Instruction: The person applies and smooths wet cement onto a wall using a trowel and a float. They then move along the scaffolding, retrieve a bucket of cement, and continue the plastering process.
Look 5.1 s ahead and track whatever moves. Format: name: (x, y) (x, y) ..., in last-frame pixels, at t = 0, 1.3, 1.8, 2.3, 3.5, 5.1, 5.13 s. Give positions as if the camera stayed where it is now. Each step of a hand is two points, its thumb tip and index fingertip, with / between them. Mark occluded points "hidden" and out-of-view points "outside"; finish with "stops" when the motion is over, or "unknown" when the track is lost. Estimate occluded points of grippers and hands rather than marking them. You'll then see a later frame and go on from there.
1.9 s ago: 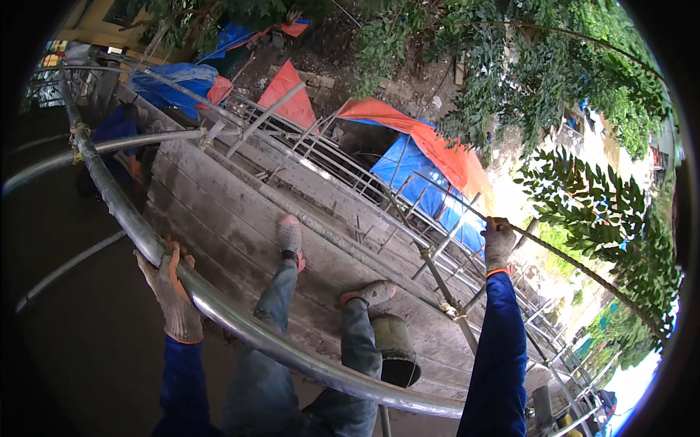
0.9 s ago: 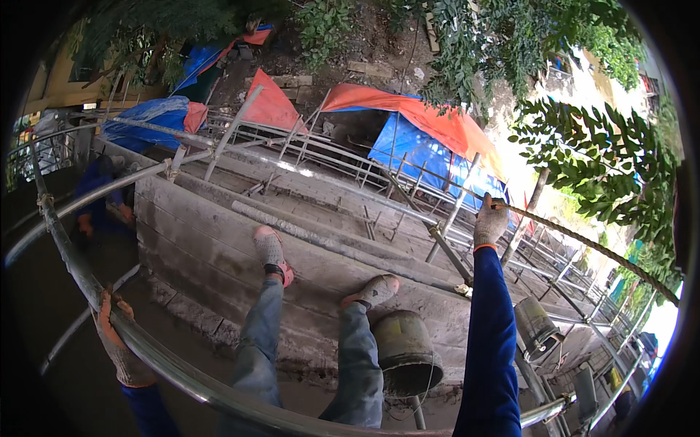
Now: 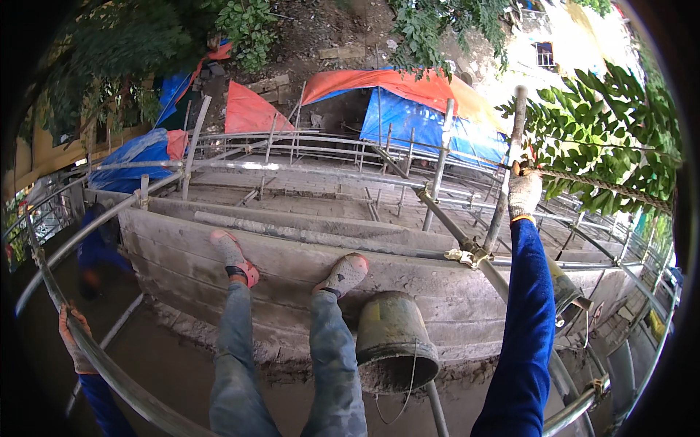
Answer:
left hand: (62, 309)/(66, 303) (76, 287)/(77, 293) (68, 290)/(70, 294) (71, 287)/(73, 292) (68, 284)/(71, 288) stops
right hand: (515, 163)/(520, 174) (438, 103)/(434, 122) (445, 60)/(448, 66) outside outside (431, 156)/(420, 136) (386, 238)/(385, 199)

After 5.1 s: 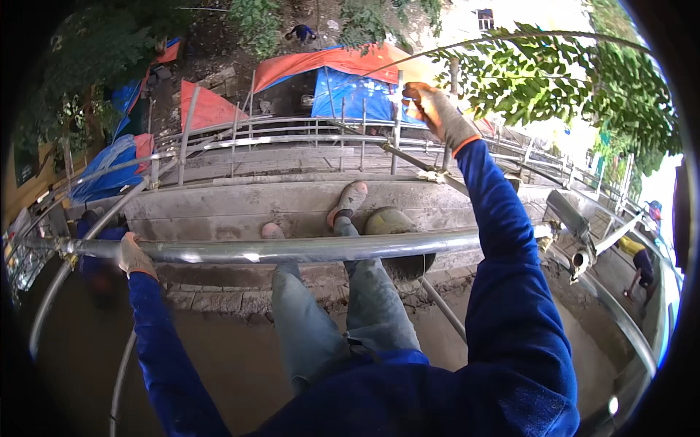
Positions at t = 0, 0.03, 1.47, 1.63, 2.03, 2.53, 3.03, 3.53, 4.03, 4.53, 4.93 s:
left hand: (135, 230)/(139, 234) (133, 232)/(137, 236) (151, 224)/(143, 228) (143, 221)/(139, 237) (144, 212)/(141, 223) (144, 219)/(135, 238) (148, 220)/(143, 236) (163, 226)/(163, 226) (156, 243)/(153, 238) (135, 214)/(146, 214) (133, 219)/(139, 220)
right hand: (425, 90)/(419, 86) (418, 110)/(412, 104) (451, 198)/(451, 209) (445, 194)/(457, 193) (457, 194)/(464, 194) (444, 202)/(451, 188) (447, 202)/(455, 201) (460, 195)/(460, 203) (448, 208)/(451, 207) (451, 209)/(451, 208) (452, 212)/(451, 209)

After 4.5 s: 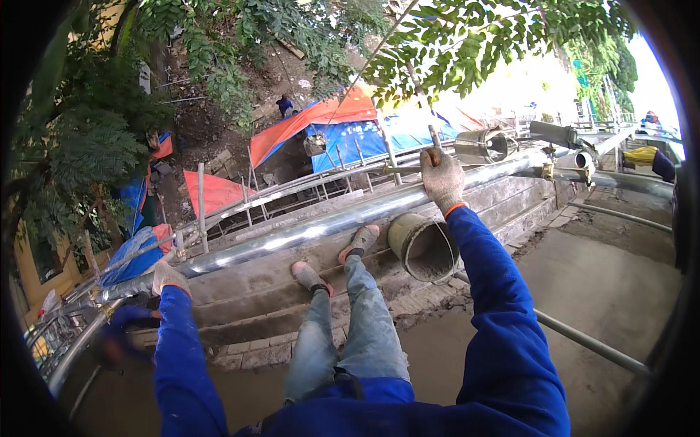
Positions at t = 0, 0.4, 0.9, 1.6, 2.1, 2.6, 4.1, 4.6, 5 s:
square cut-open plastic jerrycan with handle: (315, 144) (315, 144) (315, 144) (315, 144) (337, 123) (358, 104) (289, 251) (306, 272) (318, 268)
left hand: (172, 256)/(182, 257) (170, 256)/(175, 259) (236, 233)/(231, 227) (247, 245)/(236, 236) (212, 246)/(203, 234) (186, 247)/(183, 240) (170, 229)/(168, 223) (174, 227)/(175, 219) (274, 271)/(264, 252)
right hand: (432, 157)/(435, 160) (433, 159)/(434, 160) (431, 158)/(434, 163) (375, 216)/(376, 213) (345, 153)/(350, 146) (372, 106)/(383, 95) (319, 228)/(321, 230) (316, 301)/(321, 302) (314, 287)/(319, 288)

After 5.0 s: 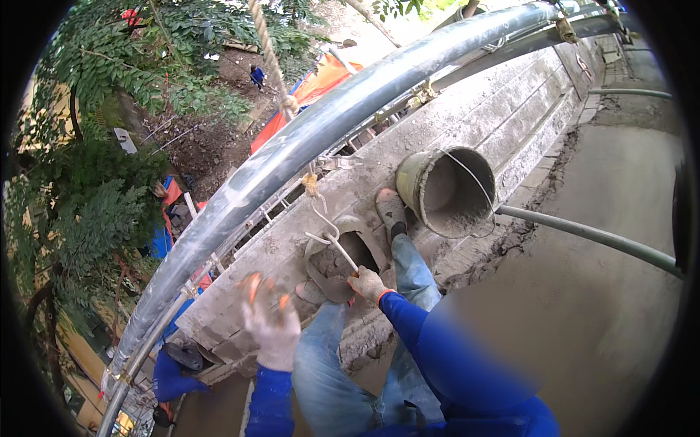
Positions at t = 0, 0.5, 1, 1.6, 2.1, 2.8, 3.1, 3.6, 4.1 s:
round cement bucket with wire handle: (447, 192) (447, 192) (447, 192) (447, 192) (465, 181) (476, 178) (506, 173) (581, 145) (612, 111)
square cut-open plastic jerrycan with handle: (343, 259) (356, 246) (352, 249) (362, 252) (359, 250) (310, 204) (327, 204) (377, 201) (461, 139)
hoist rope with metal hook: (290, 109) (290, 109) (290, 109) (328, 129) outside outside outside outside hidden
left hand: (280, 296)/(255, 277) (316, 250)/(308, 237) (307, 252)/(306, 250) (332, 259)/(332, 256) (325, 268)/(328, 275) (300, 263)/(293, 275) (314, 272)/(300, 258) (386, 227)/(362, 237) (507, 169)/(498, 177)
right hand: (349, 280)/(356, 278) (347, 293)/(350, 288) (337, 294)/(338, 290) (334, 294)/(341, 270) (480, 201)/(489, 192) (470, 202)/(465, 218) (493, 178)/(487, 192) (557, 162)/(553, 173) (591, 129)/(585, 135)

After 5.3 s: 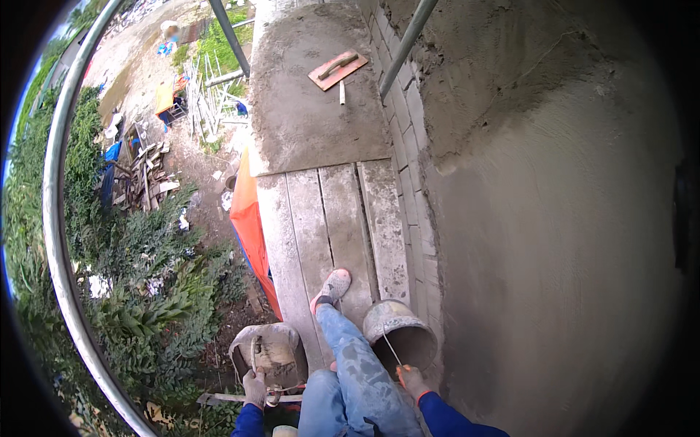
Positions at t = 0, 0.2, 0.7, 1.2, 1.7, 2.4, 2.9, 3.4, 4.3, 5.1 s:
round cement bucket with wire handle: (400, 336) (390, 337) (378, 337) (373, 333) stops
square cut-open plastic jerrycan with handle: (268, 358) (258, 319) (306, 167) (330, 143) (305, 104) (292, 102) (285, 126) (301, 114) (280, 101) (266, 109)
left hand: (260, 370)/(262, 379) (254, 328)/(255, 337) (298, 175)/(295, 184) (351, 62)/(341, 70) (325, 57)/(317, 62) (265, 92)/(263, 98) (249, 112)/(249, 115) (266, 143)/(275, 143) (257, 131)/(268, 127) (219, 92)/(222, 98)
right hand: (395, 367)/(395, 373) (386, 371)/(388, 376) (379, 373)/(384, 373) (384, 184)/(385, 191) (359, 137)/(340, 141) (279, 101)/(286, 101) (321, 126)/(324, 135) (331, 82)/(337, 80) (294, 68)/(300, 66) (318, 122)/(318, 129)

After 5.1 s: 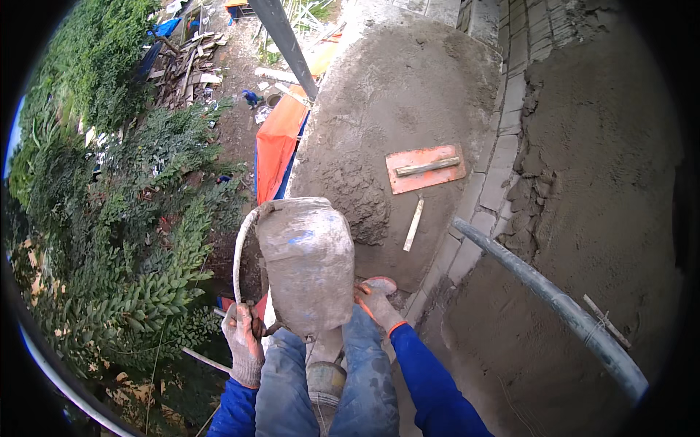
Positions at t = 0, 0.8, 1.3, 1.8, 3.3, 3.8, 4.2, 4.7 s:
round cement bucket with wire handle: (325, 391) (325, 391) (325, 391) (325, 391) (306, 417) outside outside (278, 428)
square cut-open plastic jerrycan with handle: (306, 265) (260, 381) (266, 412) (284, 410) (286, 410) (286, 410) (286, 410) hidden
left hand: (244, 305)/(248, 313) (255, 397)/(256, 399) (268, 423)/(268, 423) (289, 416)/(287, 413) (324, 426)/(328, 423) outside outside outside

